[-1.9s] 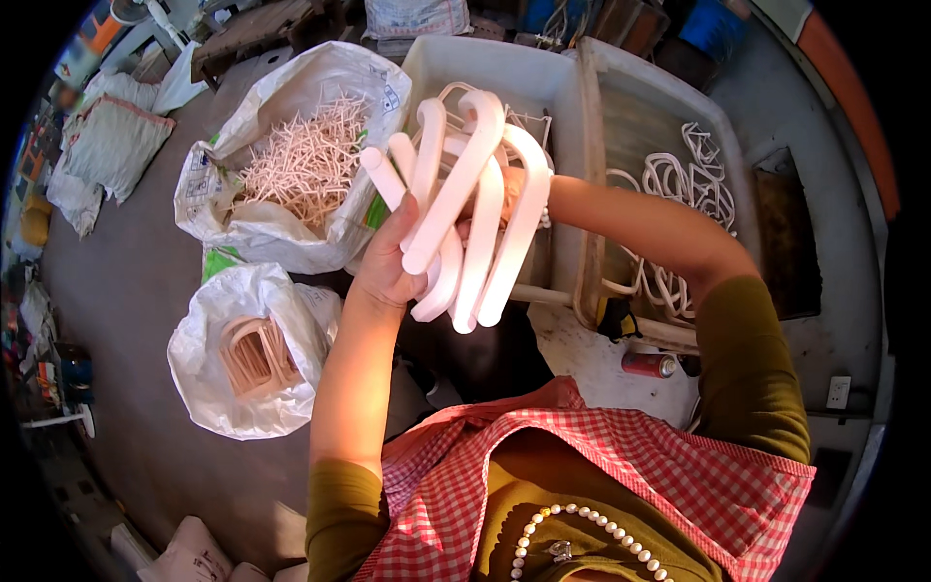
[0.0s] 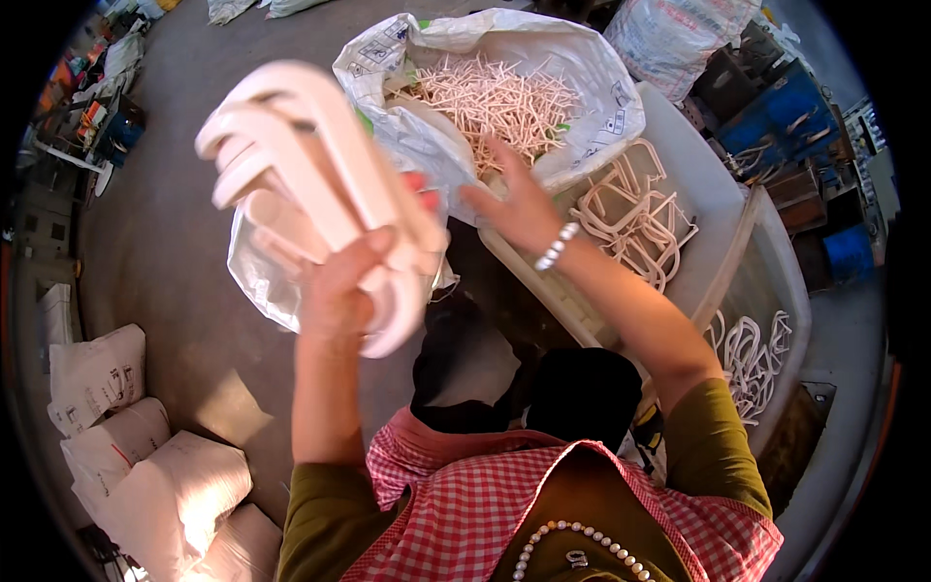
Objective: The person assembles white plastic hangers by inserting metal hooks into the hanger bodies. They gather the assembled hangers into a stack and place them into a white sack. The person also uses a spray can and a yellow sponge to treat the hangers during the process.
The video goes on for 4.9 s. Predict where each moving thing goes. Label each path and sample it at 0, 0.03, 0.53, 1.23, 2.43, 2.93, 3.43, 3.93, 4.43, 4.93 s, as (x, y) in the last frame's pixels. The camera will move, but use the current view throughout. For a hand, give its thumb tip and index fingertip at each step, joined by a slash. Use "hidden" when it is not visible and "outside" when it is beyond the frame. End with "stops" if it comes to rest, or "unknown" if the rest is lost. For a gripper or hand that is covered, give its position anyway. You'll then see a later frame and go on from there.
bundle of pale pink plastic hangers: (320, 196) (310, 200) (345, 245) (363, 228) (396, 250) (400, 255) (399, 245) (390, 212) stops
bundle of pale pink plastic hangers: hidden hidden hidden hidden hidden hidden hidden hidden (659, 262) (627, 282)
small white woven sack: (284, 284) (284, 284) (344, 220) (362, 208) (367, 222) (367, 231) (363, 237) (340, 205) (386, 212) (424, 195)
left hand: (406, 234)/(417, 180) (375, 231)/(382, 182) (368, 259)/(389, 253) (428, 234)/(417, 205) (447, 235)/(426, 224) (448, 253)/(439, 224) (422, 270)/(384, 234) (241, 259)/(249, 261) (242, 232)/(228, 247) (574, 271)/(560, 245)
right hand: (471, 192)/(496, 140) (449, 201)/(481, 151) (416, 206)/(426, 184) (440, 238)/(446, 228) (448, 180)/(454, 173) (450, 185)/(457, 177) (436, 192)/(452, 170) (414, 126)/(424, 124) (491, 208)/(487, 197) (601, 301)/(604, 291)

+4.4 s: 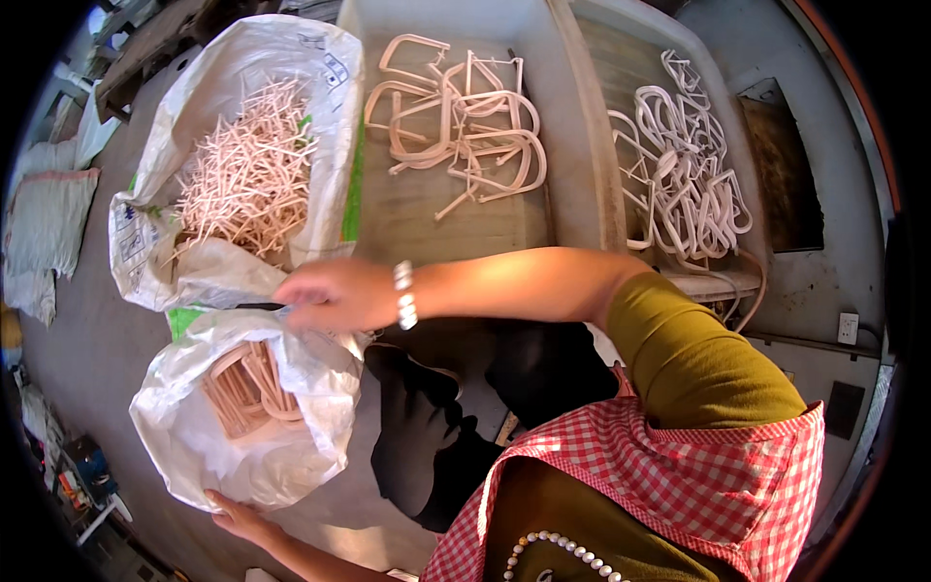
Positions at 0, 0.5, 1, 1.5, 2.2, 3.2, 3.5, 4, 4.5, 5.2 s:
bundle of pale pink plastic hangers: (502, 163) (505, 168) (485, 159) (465, 207) (497, 152) (449, 186) (445, 193) (475, 167) (482, 168) (523, 137)
small white woven sack: (247, 407) (247, 374) stops
pale pink plastic hanger: hidden hidden hidden hidden (487, 146) (513, 188) (544, 144) (516, 129) (509, 181) hidden
left hand: (214, 489)/(222, 499) (392, 363)/(360, 335) (452, 185)/(447, 187) (401, 189)/(406, 200) (370, 180)/(409, 182) (406, 191)/(403, 192) (399, 191)/(398, 193) (429, 167)/(430, 171) (400, 165)/(434, 159) (373, 233)/(410, 264)
right hand: (296, 319)/(289, 304) (500, 201)/(494, 190) (455, 194)/(451, 196) (571, 138)/(553, 136) (492, 190)/(497, 174) (536, 191)/(540, 189) (602, 118)/(585, 122) (558, 146)/(538, 142) (585, 155)/(570, 142) (400, 201)/(373, 182)

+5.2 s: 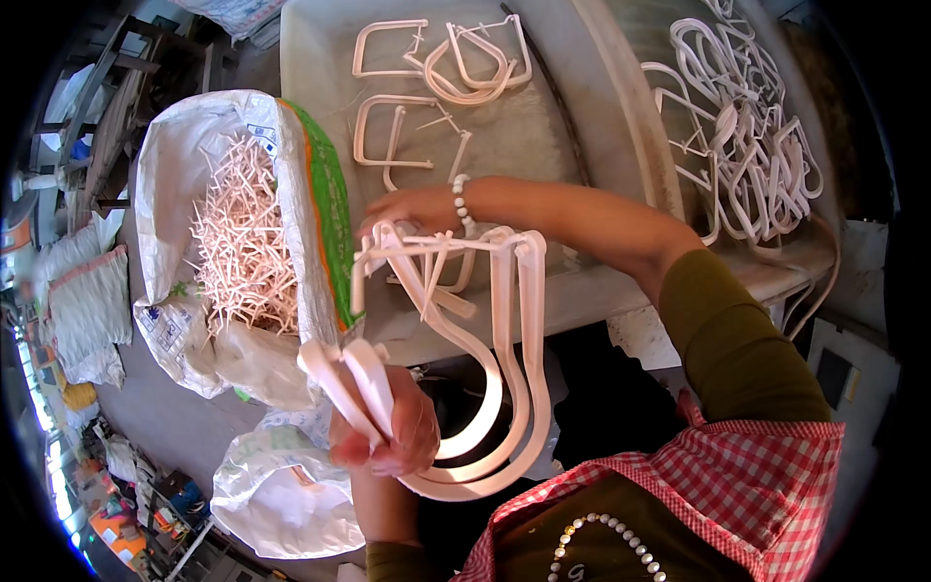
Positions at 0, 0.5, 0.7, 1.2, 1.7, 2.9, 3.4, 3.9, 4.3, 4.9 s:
bundle of pale pink plastic hangers: (444, 386) (427, 389) (401, 394) (417, 317) (449, 313) (431, 406) (399, 306) (407, 270) (408, 295) (422, 288)
pale pink plastic hanger: (422, 247) (513, 183) (568, 200) (527, 172) (467, 328) hidden hidden hidden hidden hidden
pale pink plastic hanger: hidden hidden hidden hidden hidden (430, 250) (517, 62) (452, 237) hidden hidden
left hand: (321, 452)/(379, 450) (298, 449)/(358, 438) (270, 436)/(312, 412) (333, 311)/(370, 278) (416, 326)/(422, 288) (387, 568)/(396, 542) (411, 287)/(399, 270) (463, 275)/(441, 241) (539, 364)/(527, 337) (532, 378)/(520, 331)
right hand: (406, 249)/(367, 238) (486, 163)/(486, 155) (576, 140)/(558, 151) (613, 39)/(579, 64) (487, 212)/(496, 149) (441, 236)/(435, 229) (585, 22)/(569, 28) (482, 321)/(454, 256) (488, 183)/(459, 109) (391, 202)/(389, 176)

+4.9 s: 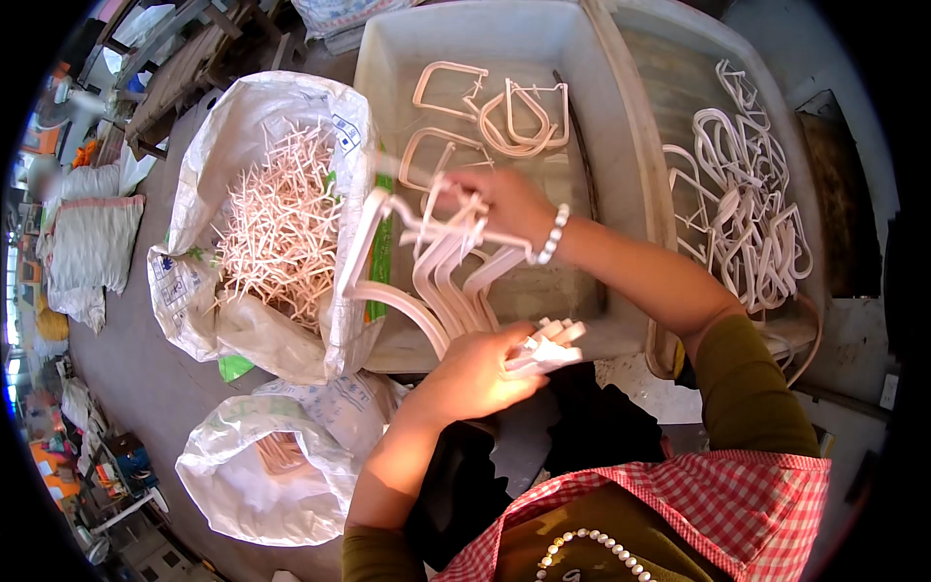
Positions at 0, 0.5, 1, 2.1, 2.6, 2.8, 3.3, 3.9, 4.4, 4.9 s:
bundle of pale pink plastic hangers: (458, 291) (464, 318) (448, 308) (392, 303) (369, 354) (347, 423) (297, 428) (389, 576) outside (469, 570)
left hand: (538, 384)/(533, 344) (513, 389)/(525, 367) (514, 388)/(510, 328) (477, 340)/(477, 323) (450, 351)/(452, 328) (451, 367)/(452, 352) (426, 417)/(406, 410) outside outside/(541, 581) outside/(542, 554)
right hand: (446, 215)/(448, 193) (472, 171)/(498, 192) (334, 152)/(278, 120) outside (486, 274)/(430, 234) (469, 399)/(389, 338) (414, 483)/(334, 380) (415, 439)/(364, 401) (448, 516)/(361, 523) (445, 492)/(371, 496)

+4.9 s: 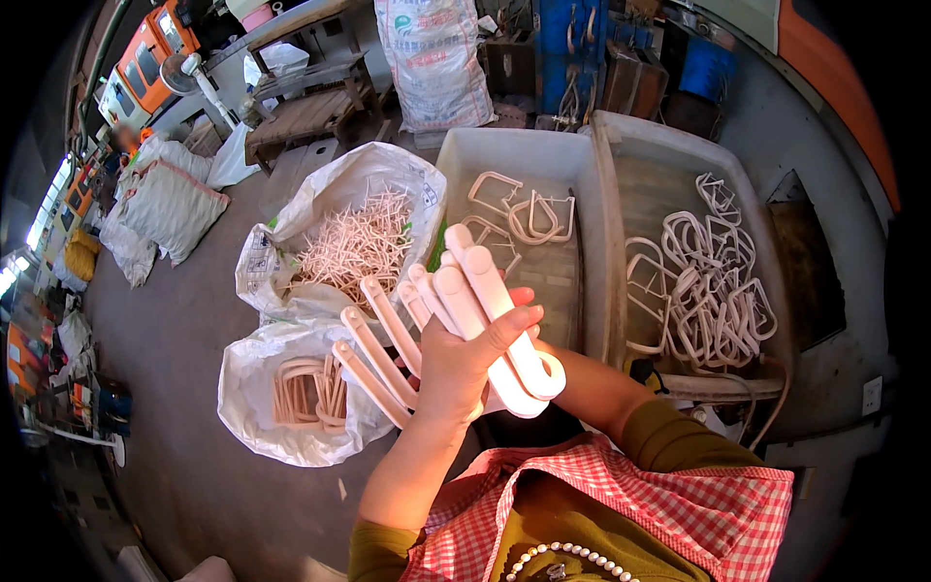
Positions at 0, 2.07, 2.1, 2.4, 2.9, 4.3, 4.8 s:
bundle of pale pink plastic hangers: (458, 335) (432, 369) (426, 369) (429, 358) (434, 355) (461, 307) (496, 296)
left hand: (522, 311)/(494, 276) (339, 345)/(361, 299) (334, 344)/(358, 299) (337, 334)/(360, 316) (384, 327)/(410, 315) (423, 288)/(425, 299) (471, 285)/(476, 291)
right hand: (456, 303)/(418, 306) (484, 293)/(457, 300) (480, 294)/(452, 299) (478, 299)/(456, 307) (486, 322)/(434, 334) (480, 295)/(448, 286) (499, 298)/(478, 289)

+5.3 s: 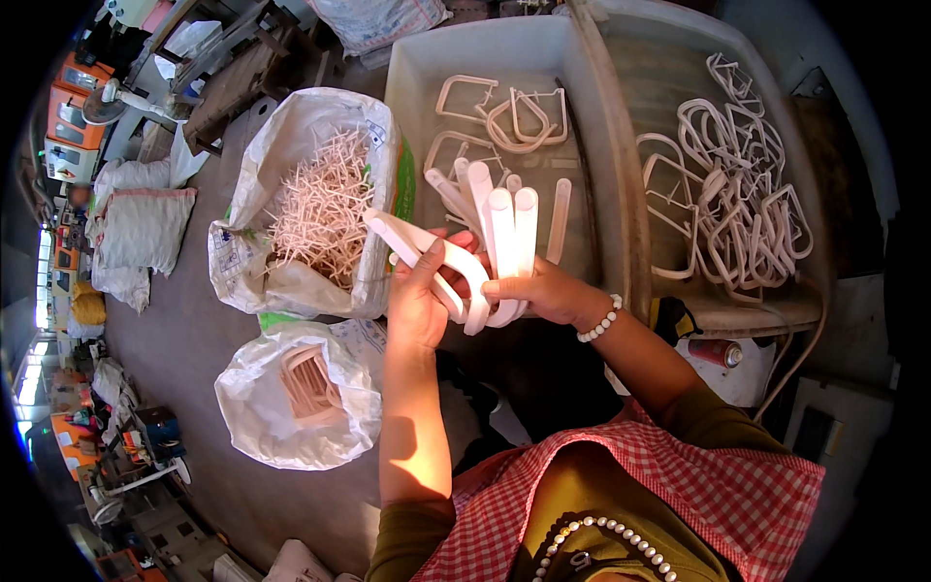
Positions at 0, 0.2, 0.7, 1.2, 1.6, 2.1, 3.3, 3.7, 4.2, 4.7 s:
bundle of pale pink plastic hangers: (495, 247) (508, 231) (518, 152) (270, 347) (239, 510) (309, 486) (268, 389) (316, 365) (368, 350) (322, 385)
small bunch of pale pink plastic hangers: (429, 265) (415, 276) (383, 319) (267, 474) (304, 487) (306, 518) (315, 479) (321, 475) (316, 475) (315, 500)
left hand: (437, 246)/(441, 233) (416, 256)/(414, 239) (411, 327)/(414, 304) (278, 478)/(281, 471) (290, 481)/(288, 461) (287, 529)/(298, 477) (315, 473)/(322, 478) (327, 472)/(334, 475) (326, 459)/(331, 464) (317, 503)/(323, 510)
right hand: (488, 285)/(466, 266) (494, 269)/(480, 262) (528, 122)/(511, 119) (344, 395)/(338, 374) (227, 458)/(217, 460) (289, 454)/(280, 454) (248, 363)/(243, 367) (317, 379)/(321, 375) (352, 359)/(348, 355) (330, 359)/(321, 356)

